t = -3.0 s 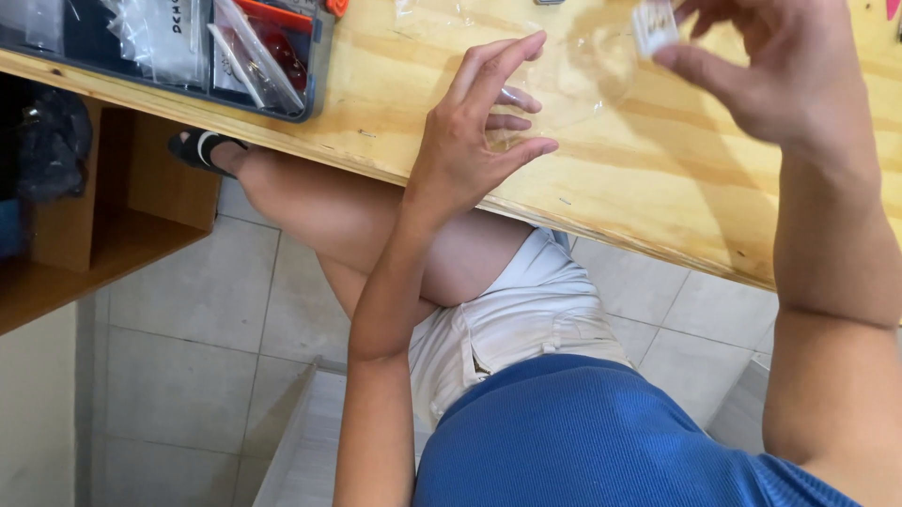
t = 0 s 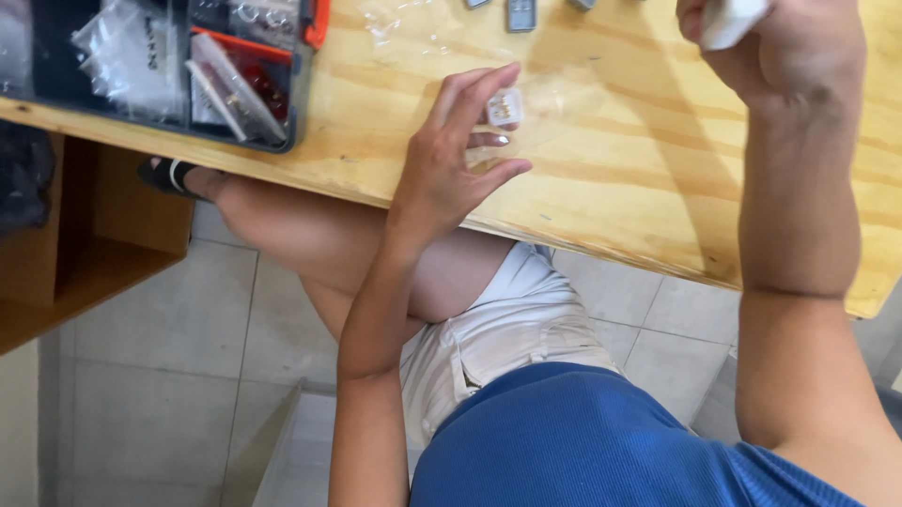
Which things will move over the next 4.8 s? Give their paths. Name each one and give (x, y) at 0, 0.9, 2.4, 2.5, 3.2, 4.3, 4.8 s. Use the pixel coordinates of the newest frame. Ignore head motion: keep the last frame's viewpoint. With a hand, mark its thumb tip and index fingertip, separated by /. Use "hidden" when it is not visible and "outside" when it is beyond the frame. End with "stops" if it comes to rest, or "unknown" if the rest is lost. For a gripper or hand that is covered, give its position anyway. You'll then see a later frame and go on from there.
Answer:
small white box with gold earrings: (503, 107) (505, 111) (516, 56) (522, 56) (535, 69) (475, 117) (472, 100)
small white box with silver earrings: (733, 20) (540, 132) (542, 89) (538, 98) (564, 74) (496, 133) (477, 122)
small clear plastic bag: (543, 106) (539, 128) (582, 67) (584, 64) (562, 60) (508, 89) (508, 98)
left hand: (531, 165)/(517, 71) (528, 163)/(522, 74) (525, 77)/(525, 31) (531, 78)/(530, 33) (530, 76)/(505, 41) (459, 65)/(483, 10) (508, 90)/(505, 21)
right hand: (692, 41)/(707, 20) (559, 144)/(560, 111) (553, 115)/(577, 66) (541, 118)/(551, 75) (578, 77)/(591, 33) unknown

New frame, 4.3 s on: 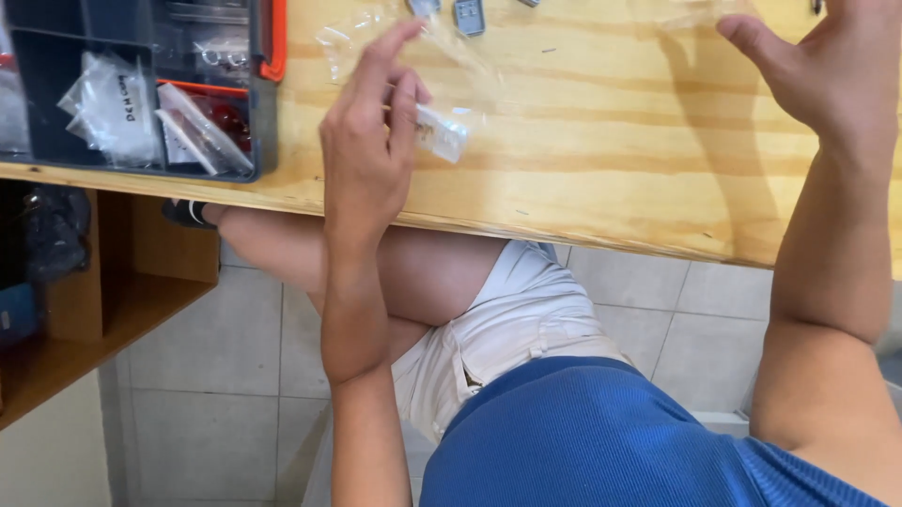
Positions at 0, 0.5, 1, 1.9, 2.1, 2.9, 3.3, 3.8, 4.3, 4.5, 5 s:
small white box with gold earrings: (427, 127) (428, 110) (428, 96) (464, 103) (454, 89) (457, 96) (484, 65) (492, 35) (506, 30) (501, 31) (498, 42)
small white box with silver earrings: (450, 139) (436, 130) (425, 123) (463, 127) (454, 119) (463, 124) (486, 98) (487, 76) (508, 70) (505, 68) (505, 77)
small clear plastic bag: (454, 96) (467, 102) (458, 100) (488, 103) (489, 93) (495, 94) (506, 80) (510, 56) (513, 49) (511, 47) (506, 59)
left hand: (403, 80)/(416, 25) (466, 95)/(450, 31) (447, 147)/(436, 58) (489, 143)/(464, 55) (490, 134)/(449, 48) (490, 140)/(437, 51) (453, 86)/(455, 62) (467, 55)/(463, 69) (490, 44)/(451, 36) (477, 44)/(468, 40) (475, 47)/(458, 42)

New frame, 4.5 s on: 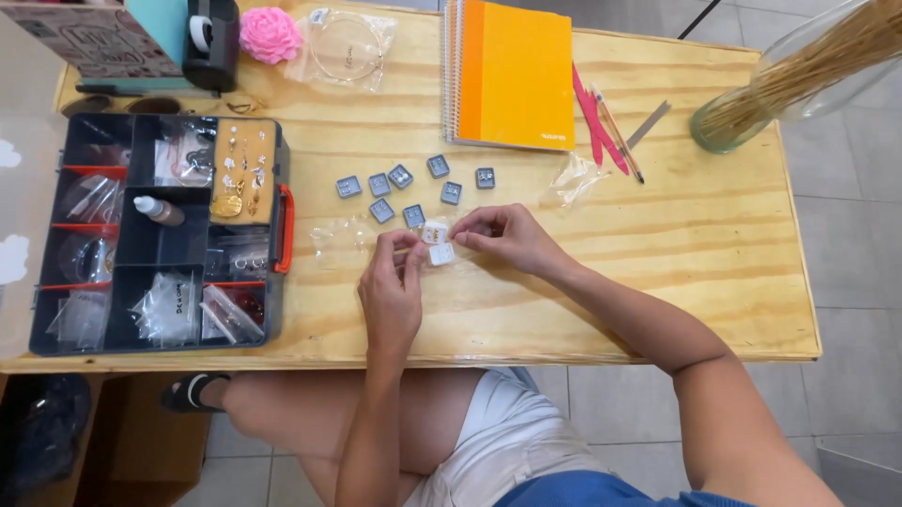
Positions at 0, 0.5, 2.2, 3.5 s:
small white box with gold earrings: (435, 232) (435, 238) hidden (445, 211)
small white box with silver earrings: (441, 253) (442, 259) (398, 279) (477, 255)
small clear plastic bag: (443, 241) (441, 248) (416, 262) hidden
left hand: (418, 244)/(413, 241) (418, 245)/(406, 244) (373, 251)/(374, 248) (369, 181)/(352, 181)

